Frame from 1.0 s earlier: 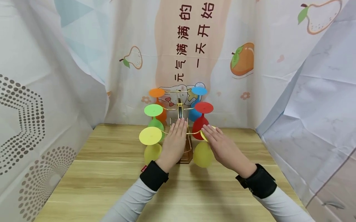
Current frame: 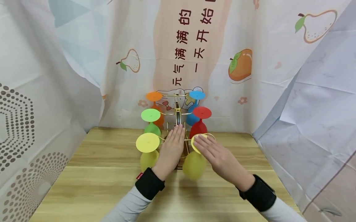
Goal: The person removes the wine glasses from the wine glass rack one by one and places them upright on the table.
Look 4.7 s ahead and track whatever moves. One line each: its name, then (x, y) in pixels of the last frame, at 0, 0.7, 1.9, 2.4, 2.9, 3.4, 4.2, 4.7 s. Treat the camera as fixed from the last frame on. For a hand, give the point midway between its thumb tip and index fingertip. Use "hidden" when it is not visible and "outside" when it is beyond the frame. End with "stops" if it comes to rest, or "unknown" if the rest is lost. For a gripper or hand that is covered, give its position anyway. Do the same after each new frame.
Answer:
yellow plastic wine glass: (195, 162) (209, 178) (90, 164) (85, 161) stops
red plastic wine glass: (199, 126) (199, 126) (199, 126) (199, 126) (199, 126) (199, 130) (193, 130) (208, 151)
left hand: (184, 137) (192, 150) (96, 178) (90, 171) (159, 133) (187, 133) (185, 133) (194, 151)
right hand: (204, 148) (238, 171) (219, 182) (226, 182) (226, 122) (201, 117) (199, 116) (230, 136)

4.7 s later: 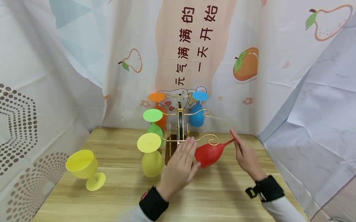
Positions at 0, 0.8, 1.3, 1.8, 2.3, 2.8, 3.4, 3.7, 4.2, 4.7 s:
red plastic wine glass: (212, 152) (157, 203) (104, 134) (107, 142) (107, 145) stops
blue plastic wine glass: (197, 112) (197, 112) (197, 112) (197, 112) (197, 112) (197, 113) (202, 110) (193, 111) (221, 139) (203, 178)
left hand: (200, 153) (173, 217) (111, 140) (116, 145) (116, 129) (194, 136) (190, 137) (190, 138) (199, 144) (204, 187)
right hand: (235, 137) (201, 189) (214, 191) (219, 191) (233, 160) (203, 94) (210, 94) (200, 94) (239, 122) (226, 173)

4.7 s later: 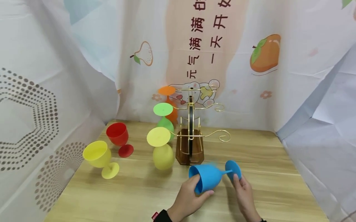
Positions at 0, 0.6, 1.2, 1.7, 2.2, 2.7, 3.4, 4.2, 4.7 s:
blue plastic wine glass: (212, 175) (153, 186) (88, 179) (83, 181) stops
yellow plastic wine glass: (162, 151) (162, 151) (162, 151) (162, 151) (164, 153) (166, 154) (172, 169) (182, 180) (192, 188)
left hand: (213, 185) (158, 201) (94, 189) (115, 146) (167, 139) (161, 134) (166, 152) (162, 165) (172, 174)
right hand: (239, 172) (222, 184) (245, 180) (251, 146) (181, 134) (187, 138) (186, 139) (207, 186) (205, 186)

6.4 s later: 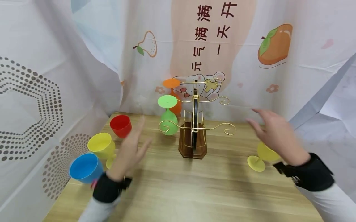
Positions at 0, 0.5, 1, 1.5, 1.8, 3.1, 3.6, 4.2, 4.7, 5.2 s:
green plastic wine glass: (169, 118) (170, 121) (172, 123) (176, 121) (166, 132) (261, 171) (285, 177) (289, 182) stops
left hand: (153, 131) (178, 102) (169, 98) (176, 99) (159, 113) (173, 154) (168, 159) (151, 100) (181, 76) (179, 83)

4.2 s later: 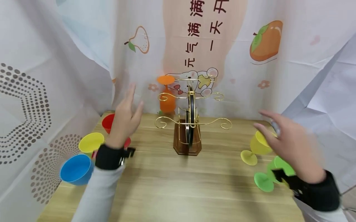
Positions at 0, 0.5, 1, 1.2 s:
left hand: (144, 95) (175, 72) (173, 80) (170, 77)
right hand: (259, 122) (192, 111) (193, 114) (190, 116)

